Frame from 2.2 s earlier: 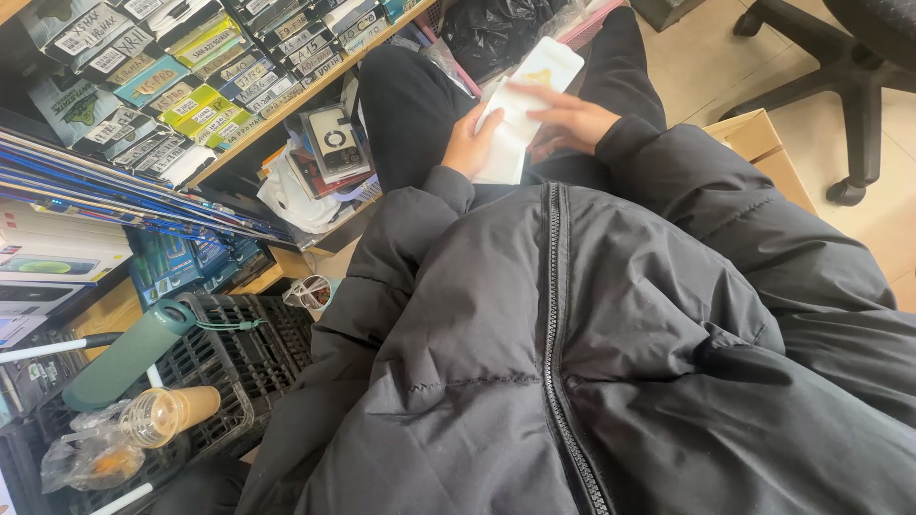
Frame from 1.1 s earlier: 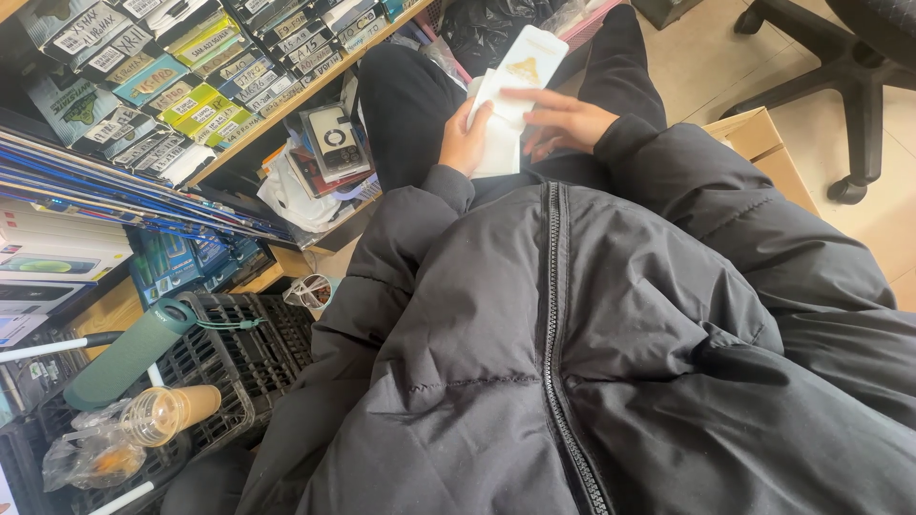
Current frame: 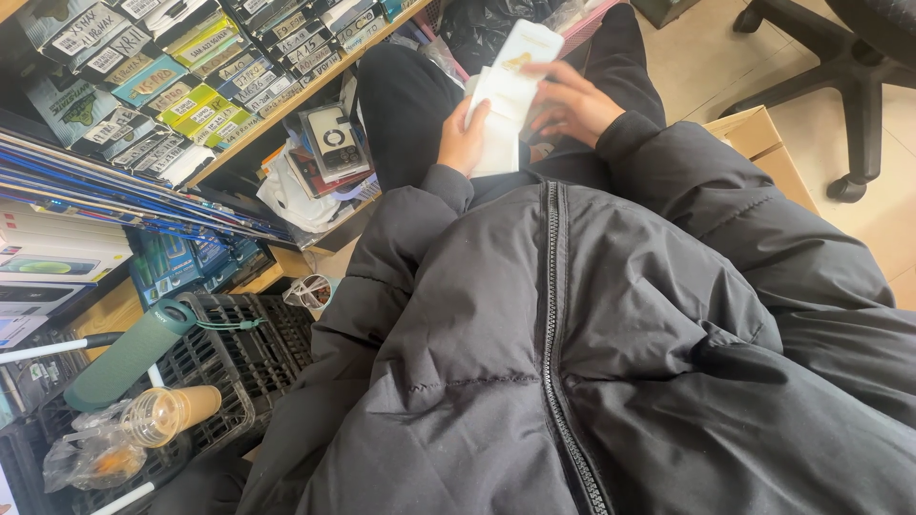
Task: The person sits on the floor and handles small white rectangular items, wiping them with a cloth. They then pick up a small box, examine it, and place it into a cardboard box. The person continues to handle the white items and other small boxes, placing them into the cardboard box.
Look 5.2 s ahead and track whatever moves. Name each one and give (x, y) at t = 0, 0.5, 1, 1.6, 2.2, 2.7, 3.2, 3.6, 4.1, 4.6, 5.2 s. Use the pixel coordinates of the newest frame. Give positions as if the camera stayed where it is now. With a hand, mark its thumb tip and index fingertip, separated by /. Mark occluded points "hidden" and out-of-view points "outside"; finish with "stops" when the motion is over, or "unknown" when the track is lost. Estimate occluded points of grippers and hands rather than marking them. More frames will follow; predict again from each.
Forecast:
white screen protector with gold logo: (521, 67) (532, 78) (548, 65) (570, 46) (557, 45) (538, 70) (534, 80) hidden hidden hidden hidden
white paper sleeve: (495, 154) (499, 159) (515, 149) (510, 146) (512, 146) (513, 145) (517, 134) (525, 108) (657, 166) (766, 213) (717, 176)
white paper sleeve: hidden hidden hidden hidden hidden hidden hidden (497, 162) (511, 137) stops
left hand: (485, 101)/(494, 98) (497, 108)/(508, 109) (513, 114)/(522, 110) (502, 106)/(493, 133) (505, 106)/(513, 125) (506, 107)/(498, 135) (508, 111)/(489, 135) (509, 114)/(513, 120) (510, 115)/(525, 120) (516, 116)/(528, 125) (512, 117)/(528, 127)
right hand: (533, 88)/(520, 73) (527, 105)/(505, 92) (554, 66)/(541, 65) (582, 44)/(568, 39) (567, 49)/(556, 47) (545, 78)/(532, 81) (541, 90)/(546, 51) (549, 82)/(551, 55) unknown

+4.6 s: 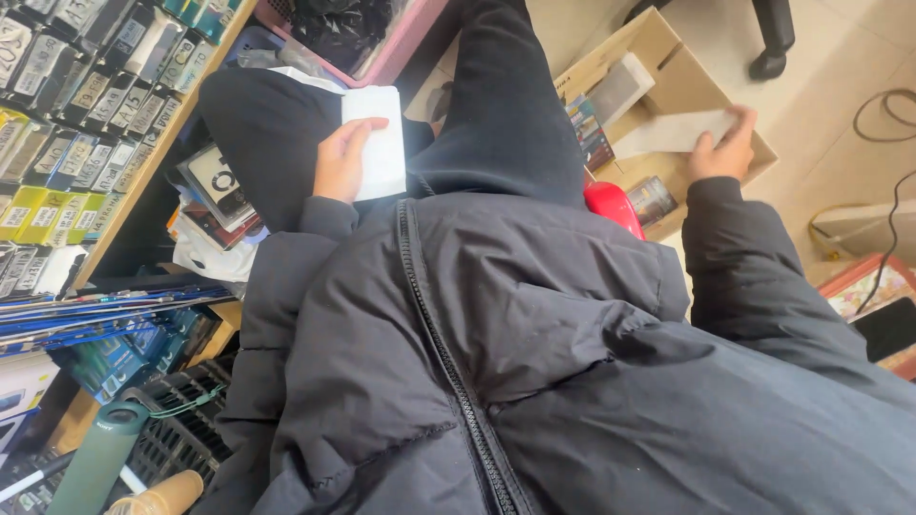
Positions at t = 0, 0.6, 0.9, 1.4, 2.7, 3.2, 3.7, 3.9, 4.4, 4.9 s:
white paper sleeve: (673, 133) (623, 102) (617, 101) hidden hidden hidden hidden hidden hidden hidden
white screen protector with gold logo: hidden hidden hidden hidden (373, 84) (437, 17) (384, 90) (362, 83) (374, 87) (364, 85)
white paper sleeve: (375, 146) (374, 148) (372, 149) (362, 140) (372, 145) (359, 136) (369, 177) stops
left hand: (364, 124)/(386, 127) (361, 126)/(386, 129) (358, 130)/(384, 130) (349, 131)/(352, 113) (356, 137)/(371, 142) (337, 132)/(356, 132) (349, 135)/(364, 135) (338, 130)/(355, 136) stops
right hand: (713, 140)/(719, 116) (645, 102)/(644, 92) (639, 100)/(639, 86) outside/(422, 5) (384, 67)/(389, 79) (473, 0)/(461, 4) (399, 56)/(397, 15) (371, 96)/(349, 69) (365, 83)/(363, 59) (362, 104)/(350, 66)

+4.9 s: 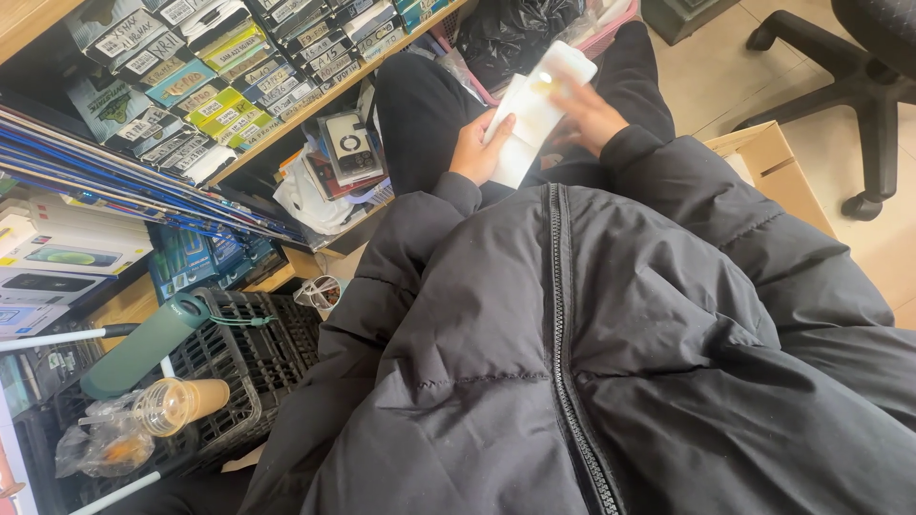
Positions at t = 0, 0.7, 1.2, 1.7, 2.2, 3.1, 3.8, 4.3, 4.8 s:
white screen protector with gold logo: (551, 86) (528, 77) (523, 77) (537, 90) (547, 93) (546, 95) (543, 94) stops
small white wiping cloth: (522, 110) (502, 108) (499, 107) (507, 111) stops
left hand: (512, 116)/(518, 125) (495, 110)/(497, 123) (493, 109)/(499, 125) (501, 111)/(511, 122) (507, 114)/(514, 131) (507, 114)/(512, 129) (503, 112)/(509, 132) stops
right hand: (549, 98)/(544, 68) (530, 124)/(511, 105) (530, 127)/(512, 118) (530, 129)/(508, 117) (529, 127)/(508, 104) (532, 123)/(517, 98) (551, 95)/(555, 59) (545, 106)/(536, 80) (552, 100)/(552, 64)

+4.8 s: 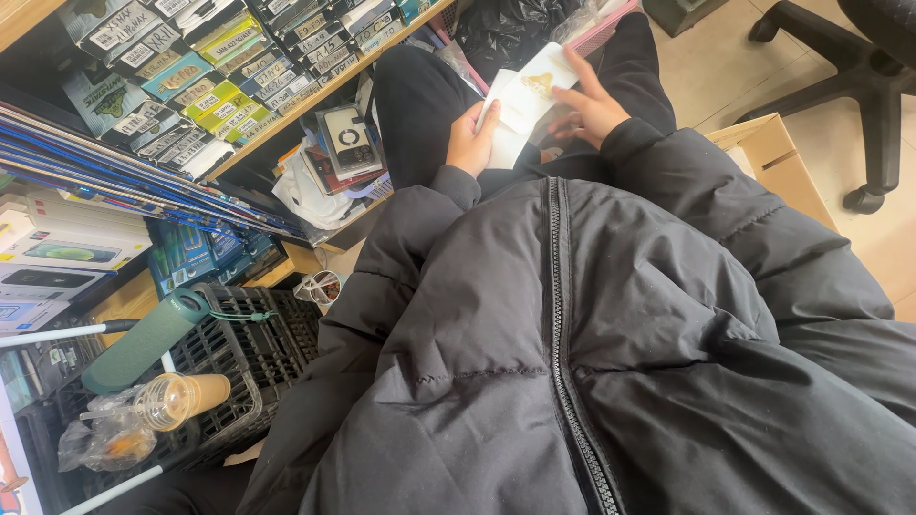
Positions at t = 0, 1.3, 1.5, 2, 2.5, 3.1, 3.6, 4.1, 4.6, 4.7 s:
white screen protector with gold logo: (538, 86) (532, 77) (538, 81) (546, 86) (550, 89) (549, 86) (544, 81) (539, 80) (527, 77) (527, 71)
right hand: (553, 91)/(553, 54) (559, 79)/(560, 48) (538, 105)/(529, 73) (561, 79)/(567, 42) (557, 83)/(560, 48) (545, 97)/(538, 64) (541, 103)/(530, 72) (532, 116)/(512, 96) (530, 124)/(511, 102) (523, 133)/(500, 131)

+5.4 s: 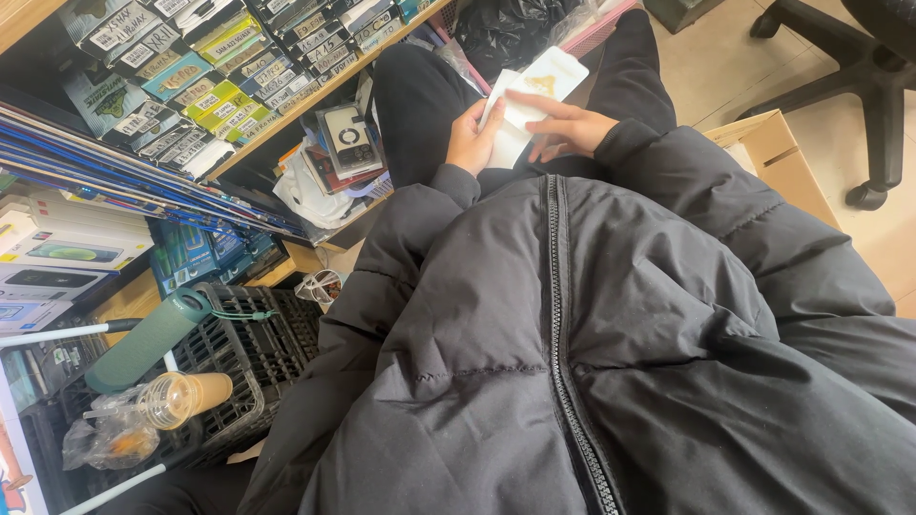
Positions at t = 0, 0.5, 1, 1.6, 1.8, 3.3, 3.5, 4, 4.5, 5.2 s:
right hand: (527, 123)/(507, 92) (557, 81)/(561, 43) (539, 94)/(528, 66) (548, 88)/(542, 52) (562, 78)/(568, 38) (552, 84)/(558, 47) (526, 118)/(505, 98) (529, 115)/(510, 91) (534, 107)/(521, 82) (530, 111)/(512, 94)

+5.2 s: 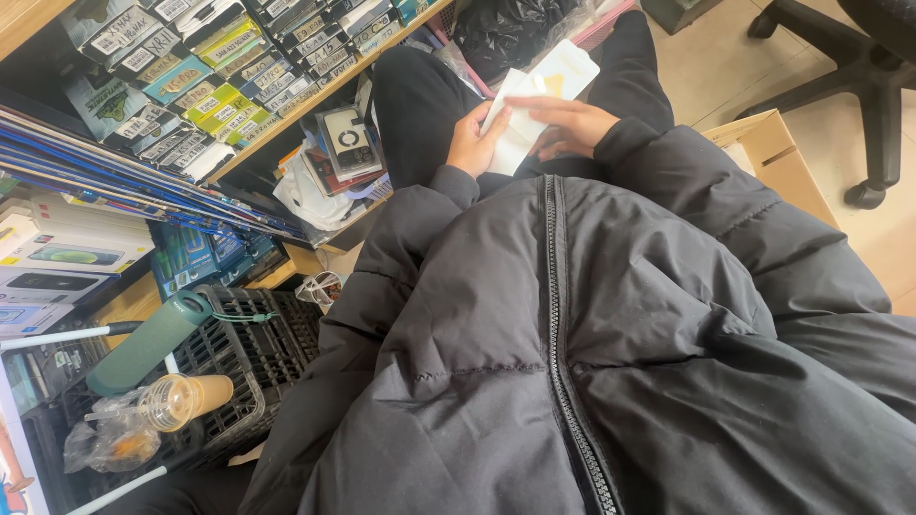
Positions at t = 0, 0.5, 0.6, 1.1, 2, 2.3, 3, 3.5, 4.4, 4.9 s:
white screen protector with gold logo: (551, 86) (548, 85) (549, 83) (547, 82) (542, 84) (546, 85) (540, 85) (537, 79) (528, 73) (552, 83)
small white wiping cloth: (515, 106) (514, 105) (514, 102) (512, 103) (509, 103) (513, 104) (509, 104) (504, 100) (498, 98) (516, 108)
right hand: (529, 112)/(510, 95) (528, 112)/(506, 97) (542, 91)/(527, 70) (536, 94)/(519, 82) (539, 96)/(528, 71) (545, 85)/(533, 64) (552, 80)/(559, 43) (546, 87)/(538, 61) (541, 89)/(530, 78) (533, 105)/(516, 90)

